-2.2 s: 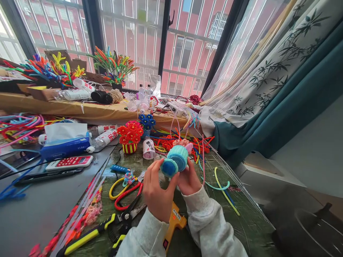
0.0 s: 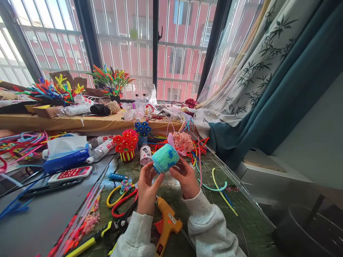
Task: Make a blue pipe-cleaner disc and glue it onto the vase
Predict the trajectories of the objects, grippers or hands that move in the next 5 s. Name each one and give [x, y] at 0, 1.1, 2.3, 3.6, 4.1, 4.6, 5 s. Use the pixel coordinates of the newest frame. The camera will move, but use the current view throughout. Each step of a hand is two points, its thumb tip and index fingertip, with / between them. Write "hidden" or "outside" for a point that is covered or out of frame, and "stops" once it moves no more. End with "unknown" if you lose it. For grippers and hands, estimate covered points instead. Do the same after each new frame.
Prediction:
blue pipe-cleaner disc: [156, 169] [157, 172] [166, 175] [168, 174] [169, 175] hidden hidden
turquoise pipe-cleaner vase with pink flowers: [166, 157] [173, 161] [167, 164] [168, 164] [169, 164] [175, 161] [182, 170]
left hand: [163, 173]/[154, 164] [164, 175]/[153, 167] [169, 178]/[162, 170] [164, 177]/[160, 168] [164, 177]/[162, 169] [167, 179]/[164, 168] [177, 185]/[173, 169]
right hand: [169, 170]/[173, 156] [176, 165]/[180, 155] [173, 164]/[170, 163] [179, 168]/[169, 164] [174, 177]/[171, 162] [172, 180]/[183, 155] [181, 188]/[186, 162]

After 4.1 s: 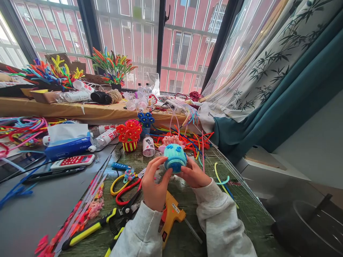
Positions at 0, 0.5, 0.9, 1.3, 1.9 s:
turquoise pipe-cleaner vase with pink flowers: [175, 156] [181, 153] [187, 162] [183, 169] [185, 175]
left hand: [170, 168]/[168, 160] [172, 170]/[169, 159] [182, 177]/[178, 161] [184, 183]/[177, 165] [181, 191]/[177, 171]
right hand: [180, 168]/[176, 154] [177, 172]/[188, 147] [185, 180]/[191, 155] [183, 180]/[184, 163] [187, 194]/[185, 169]

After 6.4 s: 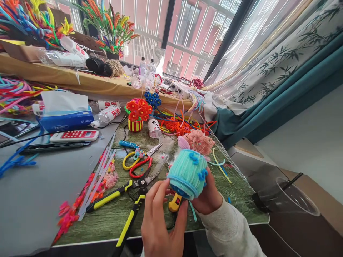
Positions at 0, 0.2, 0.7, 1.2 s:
blue pipe-cleaner disc: [181, 191] [185, 179] [206, 155] hidden
turquoise pipe-cleaner vase with pink flowers: [189, 171] [192, 164] [206, 148] [196, 148]
left hand: [178, 199]/[168, 183] [173, 199]/[165, 182] [169, 198]/[171, 185] [169, 197]/[175, 186]
right hand: [206, 166]/[182, 159] [208, 159]/[185, 155] [219, 148]/[197, 148] [200, 146]/[197, 142]

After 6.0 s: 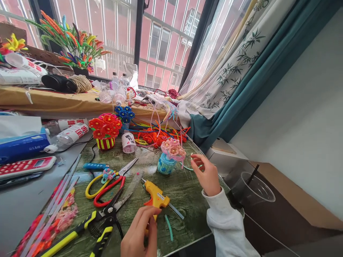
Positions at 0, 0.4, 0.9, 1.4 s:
left hand: [154, 219]/[161, 216] [211, 214]/[199, 190] [215, 212]/[210, 219] [218, 223]/[219, 230]
right hand: [192, 160]/[191, 158] [183, 174]/[179, 172] [183, 190]/[182, 193] [192, 185]/[190, 191]

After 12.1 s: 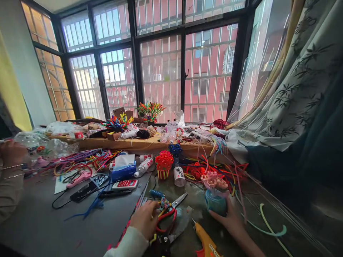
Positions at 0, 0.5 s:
left hand: [160, 217]/[159, 215] [164, 205]/[161, 210]

